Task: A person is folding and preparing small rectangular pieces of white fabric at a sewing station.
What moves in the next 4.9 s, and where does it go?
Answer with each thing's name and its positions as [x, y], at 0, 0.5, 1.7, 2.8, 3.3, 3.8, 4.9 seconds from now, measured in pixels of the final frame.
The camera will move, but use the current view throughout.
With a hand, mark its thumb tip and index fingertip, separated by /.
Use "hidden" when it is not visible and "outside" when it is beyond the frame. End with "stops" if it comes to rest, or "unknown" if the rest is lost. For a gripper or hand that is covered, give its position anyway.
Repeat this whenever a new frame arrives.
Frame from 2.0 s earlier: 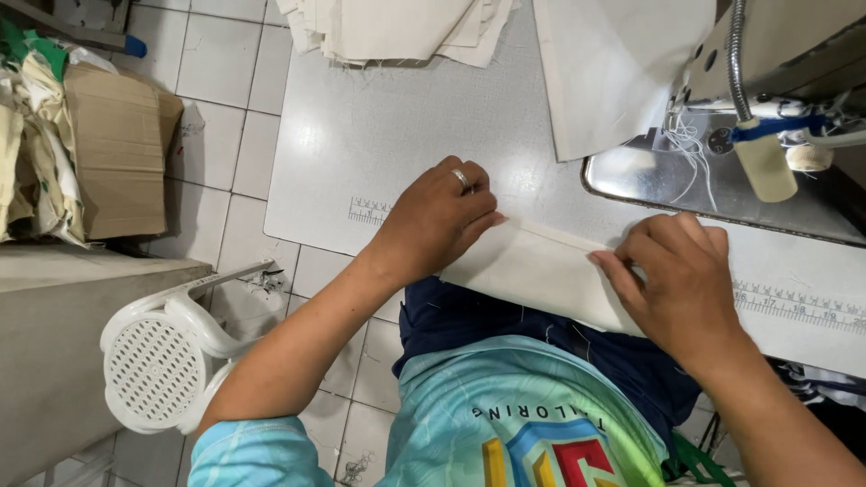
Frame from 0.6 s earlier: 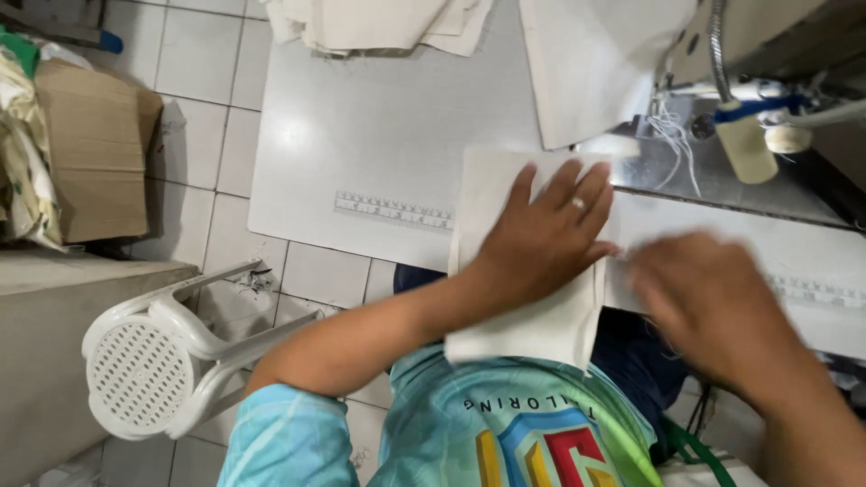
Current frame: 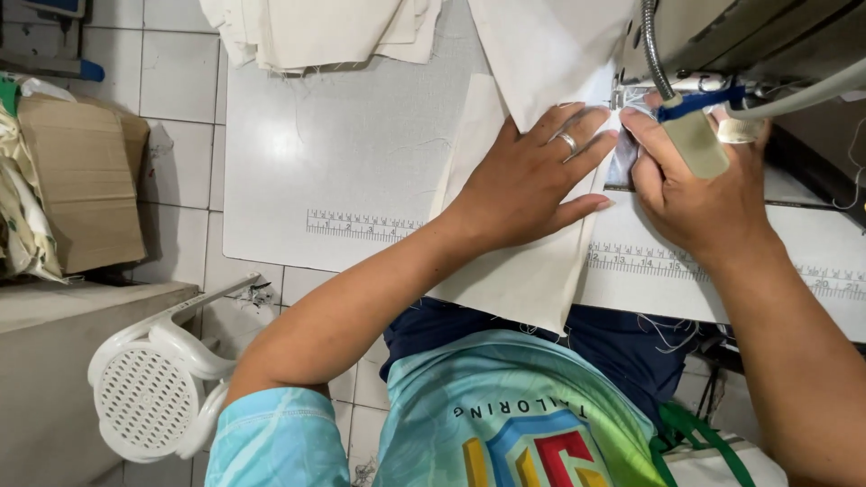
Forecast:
white fabric piece: [521, 210] [529, 193] [531, 181] [529, 174] [533, 122] [538, 72] [540, 13]
left hand: [609, 203]/[609, 136] [617, 178]/[615, 119] [604, 151]/[613, 116] [569, 265]/[586, 256] [568, 221]/[593, 205] [581, 153]/[602, 145] [373, 23]/[342, 24]
right hand: [659, 140]/[624, 119] [657, 159]/[654, 135] [598, 276]/[616, 243] [600, 307]/[588, 288] [635, 257]/[591, 239] [648, 200]/[605, 181] [664, 148]/[630, 125]

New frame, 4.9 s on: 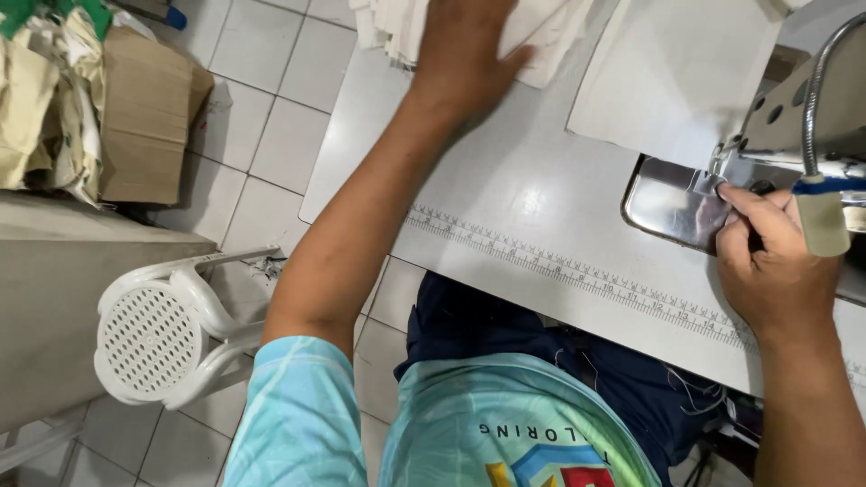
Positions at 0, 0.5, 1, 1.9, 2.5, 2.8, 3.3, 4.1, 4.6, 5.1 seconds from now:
white fabric piece: [501, 20] [579, 121] [610, 280] [585, 284] [599, 288] [601, 289] [585, 286] [569, 284] [594, 252] [609, 238]
left hand: [508, 40]/[486, 33] [584, 224]/[567, 205] [585, 262]/[603, 222] [551, 210]/[531, 213] [538, 180]/[549, 202] [547, 180]/[551, 202] [532, 174]/[538, 199] [601, 227]/[598, 174] [687, 270]/[704, 191] [702, 252]/[714, 182]
right hand: [755, 217]/[726, 188] [618, 248]/[624, 198] [653, 260]/[666, 255] [674, 284]/[680, 277] [663, 264]/[673, 249] [666, 262]/[669, 258] [683, 290]/[658, 265] [647, 331]/[645, 292] [744, 219]/[716, 184] [753, 203]/[732, 175]

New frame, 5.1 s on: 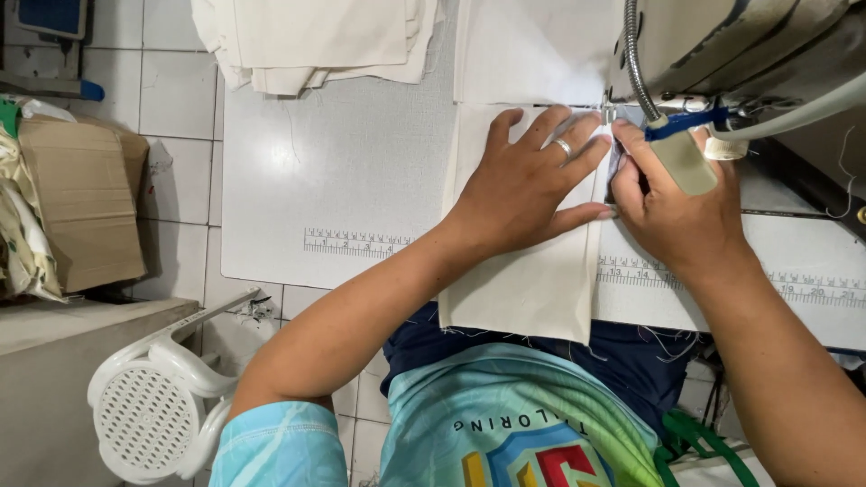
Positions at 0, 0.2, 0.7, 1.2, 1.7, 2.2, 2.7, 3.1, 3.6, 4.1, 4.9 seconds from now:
white fabric piece: [524, 221] [521, 215] [516, 209] [515, 213] [512, 186] [513, 125] [521, 75] [512, 49] [512, 25] stops
white fabric piece: hidden hidden hidden hidden hidden hidden hidden [320, 23] outside [318, 39] [513, 266]
left hand: [609, 214]/[600, 142] [610, 201]/[599, 133] [595, 178]/[596, 144] [588, 191]/[592, 158] [567, 280]/[582, 265] [562, 225]/[587, 209] [568, 168]/[590, 151] [574, 126]/[567, 103] outside outside [284, 156]/[249, 107]
right hand: [642, 153]/[615, 130] [632, 175]/[623, 155] [598, 287]/[608, 262] [600, 296]/[601, 275] [590, 299]/[584, 293] [618, 257]/[582, 242] [637, 200]/[594, 183] [638, 168]/[601, 144] [631, 174]/[603, 161] [549, 223]/[557, 188] [572, 238]/[618, 212]

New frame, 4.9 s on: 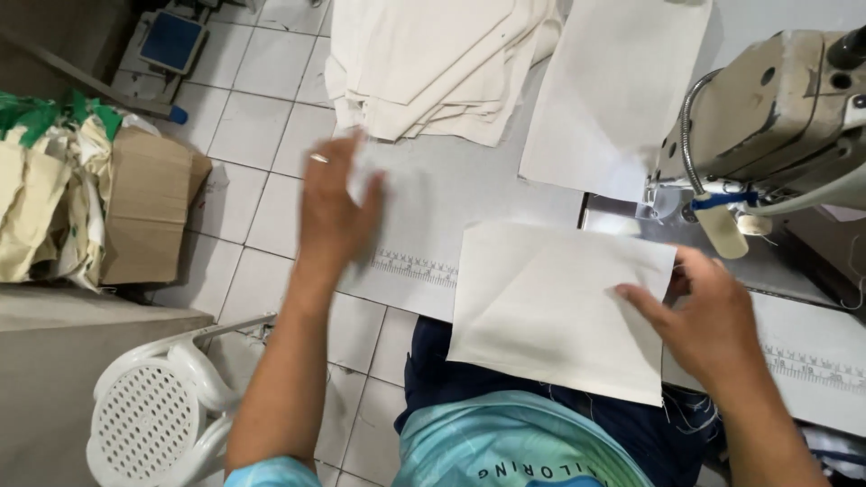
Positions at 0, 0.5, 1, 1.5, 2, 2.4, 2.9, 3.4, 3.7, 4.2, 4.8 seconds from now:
white fabric piece: [562, 308] [554, 315] [548, 302] [546, 308] [544, 308] [546, 311] [568, 278] [585, 257] [579, 263] [576, 255] [577, 250]
left hand: [386, 183]/[372, 141] [493, 243]/[501, 240] [478, 247]/[478, 251] [491, 243]/[490, 242] [467, 227]/[485, 238] [509, 239]/[517, 218] [632, 295]/[640, 227] [647, 273]/[652, 205] [624, 262]/[638, 238] [618, 270]/[639, 242] [611, 310]/[627, 294]
right hand: [618, 291]/[660, 276] [638, 280]/[628, 267] [640, 307]/[630, 289] [613, 290]/[619, 273] [630, 287]/[624, 279] [627, 335]/[617, 308] [668, 233]/[652, 213] [680, 228]/[671, 206] [615, 316]/[636, 293] [617, 348]/[637, 322] [615, 363]/[615, 352]

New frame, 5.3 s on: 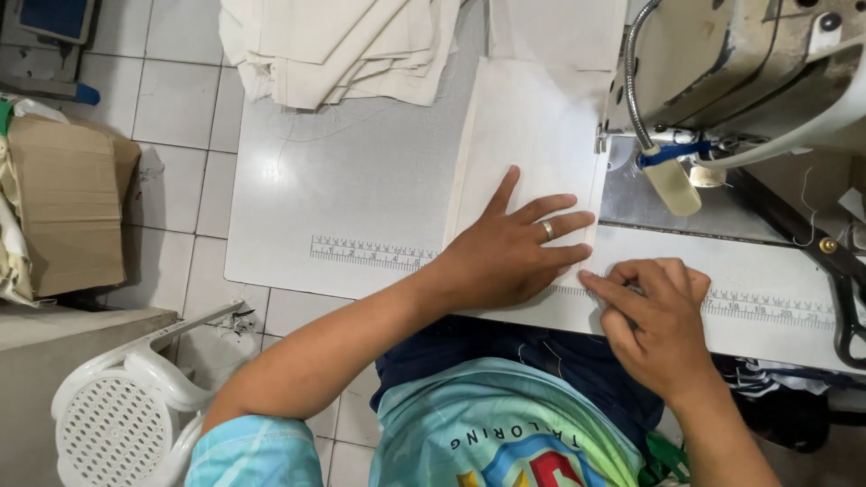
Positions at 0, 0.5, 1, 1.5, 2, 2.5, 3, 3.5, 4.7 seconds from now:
white fabric piece: [528, 169] [540, 113] [555, 73] [545, 69] stops
white fabric piece: [309, 23] [309, 23] [309, 23] [325, 11] [325, 3] [465, 212] [482, 288] [488, 281] [483, 300]
left hand: [562, 270]/[586, 254] [573, 212]/[592, 201] [582, 166]/[594, 147] outside [353, 27]/[353, 42] [504, 295]/[475, 230] [447, 205]/[451, 169] [437, 229]/[454, 219] [446, 214]/[442, 220]
right hand: [615, 302]/[582, 281] [630, 242]/[591, 227] [650, 195]/[605, 172] [654, 185]/[618, 166] [569, 228]/[567, 185] [530, 250]/[535, 243] [544, 266]/[554, 206] [531, 264]/[531, 260] [546, 262]/[550, 258]

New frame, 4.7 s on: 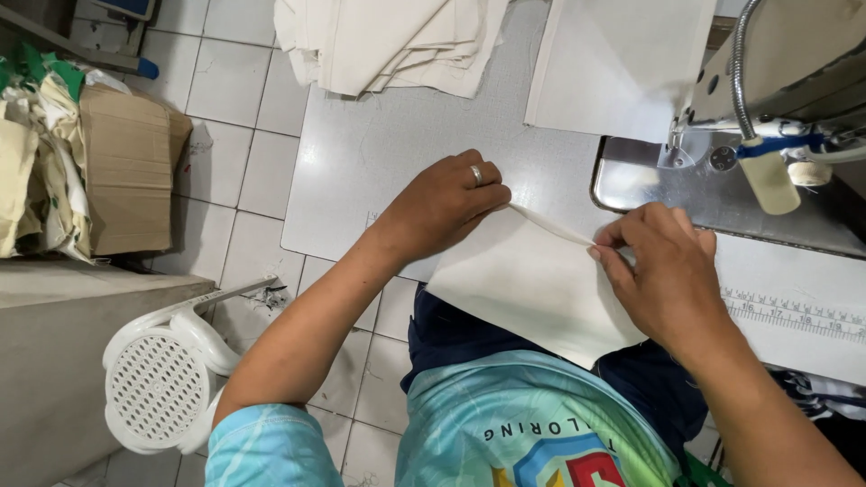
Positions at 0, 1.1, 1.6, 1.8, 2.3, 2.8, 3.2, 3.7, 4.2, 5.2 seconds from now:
white fabric piece: [537, 284] [570, 244] [585, 223] [586, 215] [587, 210] [589, 208] [588, 194] [600, 142] [607, 98] [631, 33]
white fabric piece: [376, 32] [376, 32] [376, 32] [376, 32] [376, 32] [376, 32] [376, 32] [376, 32] [376, 32] outside
left hand: [503, 197]/[499, 202] [643, 246]/[660, 182] [657, 224]/[674, 155] [657, 213]/[668, 164] [651, 206]/[661, 184] [631, 254]/[649, 238] [613, 291]/[631, 279] [623, 242]/[648, 229] [633, 184]/[656, 173] [383, 3]/[375, 15]
right hand: [600, 253]/[604, 251] [689, 212]/[672, 186] [710, 179]/[690, 158] [661, 236]/[675, 217] [643, 295]/[659, 276] [647, 315]/[641, 309] [633, 316]/[628, 308] [673, 287]/[639, 262] [698, 236]/[655, 207] [677, 197]/[666, 181]

